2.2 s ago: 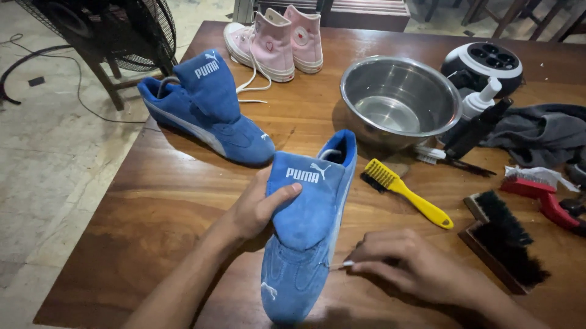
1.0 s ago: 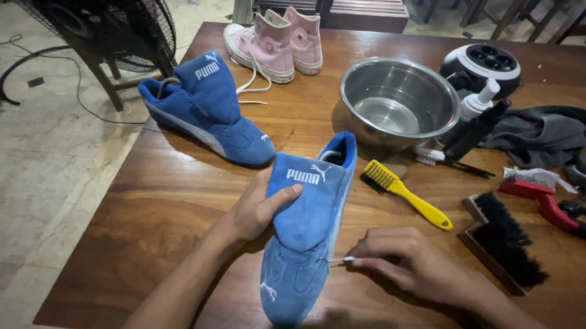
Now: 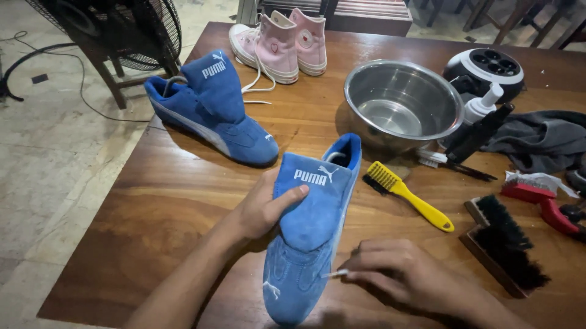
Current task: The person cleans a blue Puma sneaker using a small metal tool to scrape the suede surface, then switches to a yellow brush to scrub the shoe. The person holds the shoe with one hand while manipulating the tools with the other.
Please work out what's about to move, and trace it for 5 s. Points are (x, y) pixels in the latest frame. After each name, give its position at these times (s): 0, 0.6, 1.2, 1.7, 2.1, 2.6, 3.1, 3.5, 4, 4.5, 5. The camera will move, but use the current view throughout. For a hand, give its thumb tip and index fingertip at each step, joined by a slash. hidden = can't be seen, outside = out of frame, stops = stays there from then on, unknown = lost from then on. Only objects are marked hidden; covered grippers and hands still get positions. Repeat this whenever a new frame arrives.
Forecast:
blue Puma sneaker: (311, 230) (312, 231) (311, 229) (307, 226) (307, 220) (308, 224) (307, 230) (305, 235) (308, 240) stops
thin metal pick tool: (342, 272) (340, 265) (343, 270) (371, 239) (370, 221) stops
left hand: (308, 185)/(307, 194) (309, 185)/(306, 193) (309, 185)/(306, 191) (298, 180)/(304, 179) (299, 176)/(306, 175) (303, 181)/(308, 176) (294, 181)/(299, 186) (297, 184)/(310, 187) (305, 191)/(314, 195) (304, 190)/(313, 192) (302, 192)/(309, 199)
right hand: (350, 280)/(339, 277) (348, 275)/(335, 269) (352, 275)/(337, 276) (373, 245)/(364, 249) (342, 297)/(304, 277) (356, 265)/(321, 259) (367, 229)/(345, 202) (368, 227)/(351, 200) (373, 216)/(364, 178) (353, 260)/(334, 233) (368, 229)/(360, 185)

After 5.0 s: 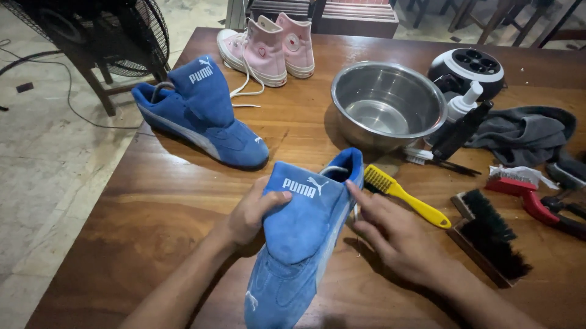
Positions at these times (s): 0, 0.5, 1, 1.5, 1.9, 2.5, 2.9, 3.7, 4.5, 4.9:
left hand: (291, 192)/(299, 198) (283, 192)/(318, 176) (281, 190)/(289, 189) (281, 190)/(288, 187) (284, 190)/(303, 183) (285, 192)/(296, 184) (287, 194)/(316, 178) (287, 194)/(314, 184) (288, 194)/(315, 179) (289, 191)/(318, 178)
right hand: (357, 225)/(348, 183) (338, 270)/(321, 229) (364, 211)/(367, 164) (340, 261)/(333, 210) (343, 251)/(343, 195) (347, 250)/(337, 208) (346, 252)/(338, 204) (347, 250)/(345, 196) (345, 248)/(347, 186) (344, 256)/(342, 201)

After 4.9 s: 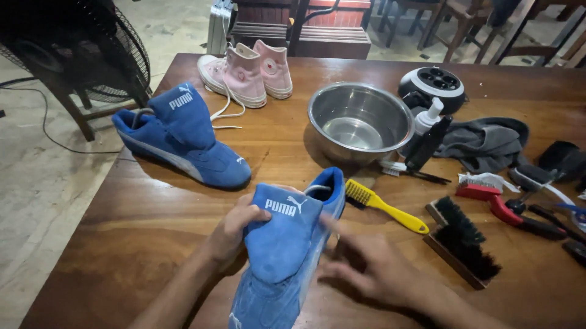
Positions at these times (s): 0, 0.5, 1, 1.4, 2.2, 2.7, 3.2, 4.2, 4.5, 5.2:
blue Puma sneaker: (282, 253) (278, 248) (277, 249) (276, 246) (281, 243) (277, 239) (278, 241) (279, 242) (284, 243) (296, 236)
yellow brush: (385, 207) (371, 197) (370, 193) (345, 231) (354, 202) (351, 209) (348, 218) (336, 214) (344, 208) (338, 226)
left hand: (270, 211)/(298, 196) (269, 208)/(271, 192) (258, 204)/(279, 188) (261, 206)/(270, 194) (300, 203)/(317, 174) (278, 201)/(308, 165) (274, 201)/(306, 173) (293, 201)/(305, 170) (298, 202)/(307, 173) (296, 187)/(297, 169)
right hand: (327, 271)/(322, 217) (360, 204)/(361, 180) (370, 200)/(364, 175) (347, 241)/(338, 211) (359, 213)/(358, 193) (352, 219)/(348, 207) (348, 227)/(343, 213) (336, 226)/(335, 213) (345, 218)/(343, 207) (339, 235)/(335, 222)

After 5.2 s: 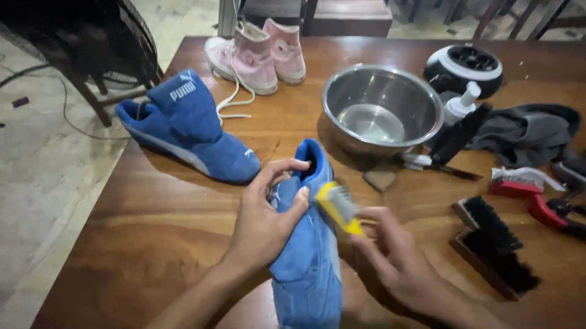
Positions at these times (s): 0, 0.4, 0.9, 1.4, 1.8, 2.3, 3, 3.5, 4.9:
yellow brush: (353, 226) (364, 207) (363, 210) (360, 214) (361, 232) (368, 225) (363, 232) (362, 274) (367, 254)
left hand: (306, 187)/(308, 167) (305, 188)/(302, 168) (303, 185)/(299, 168) (299, 185)/(293, 168) (298, 184)/(292, 167) (295, 184)/(291, 167) (297, 184)/(291, 166) (295, 184)/(288, 168) (297, 186)/(294, 170)
right hand: (353, 238)/(350, 222) (361, 215)/(359, 206) (362, 219)/(358, 210) (361, 227)/(355, 208) (361, 243)/(355, 229) (370, 236)/(362, 215) (367, 241)/(358, 226) (363, 305)/(347, 266) (366, 258)/(370, 258)

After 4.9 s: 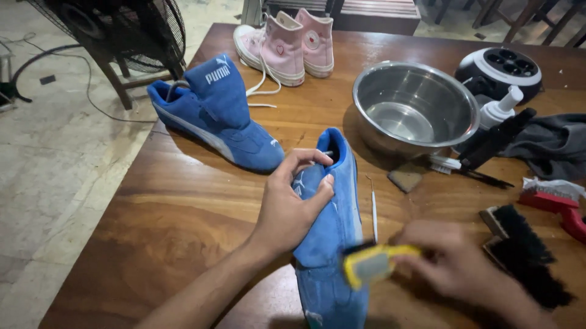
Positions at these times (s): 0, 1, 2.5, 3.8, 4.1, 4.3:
blue Puma sneaker: (330, 232) (332, 234) (334, 240) (334, 256) (327, 252) (326, 250)
yellow brush: (392, 253) (376, 300) (380, 280) (394, 173) stops
small brown suede eraser block: (405, 178) (405, 178) (405, 178) (405, 178) (433, 172) (435, 187)
left hand: (330, 177)/(329, 162) (331, 197)/(331, 186) (342, 198)/(341, 188) (344, 198)/(343, 188) (333, 193)/(333, 187) (329, 188)/(329, 182)
right hand: (393, 257)/(395, 257) (375, 270)/(399, 285) (385, 255)/(407, 272) (406, 197)/(412, 174) (429, 188)/(437, 159) (424, 199)/(429, 176)

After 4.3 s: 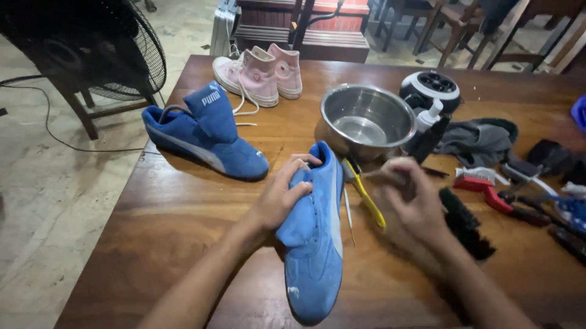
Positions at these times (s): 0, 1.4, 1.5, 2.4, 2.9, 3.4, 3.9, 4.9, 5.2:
blue Puma sneaker: (313, 231) (315, 217) (316, 217) (314, 220) (311, 215) (313, 219) (317, 220) (325, 238) (318, 234)
small brown suede eraser block: (389, 175) (349, 195) (346, 197) hidden hidden hidden hidden (362, 193) (353, 193)
left hand: (311, 182)/(311, 178) (315, 183)/(314, 178) (317, 187)/(315, 179) (315, 187)/(317, 181) (313, 188)/(314, 180) (316, 187)/(321, 181) (323, 188)/(324, 183) (341, 195)/(340, 189) (334, 190)/(333, 183)
right hand: (383, 186)/(383, 167) (346, 249)/(333, 246) (351, 211)/(340, 196) (352, 231)/(332, 226) (343, 223)/(334, 203) (339, 205)/(332, 204) (346, 217)/(341, 198) (357, 199)/(356, 192) (349, 189)/(351, 184)

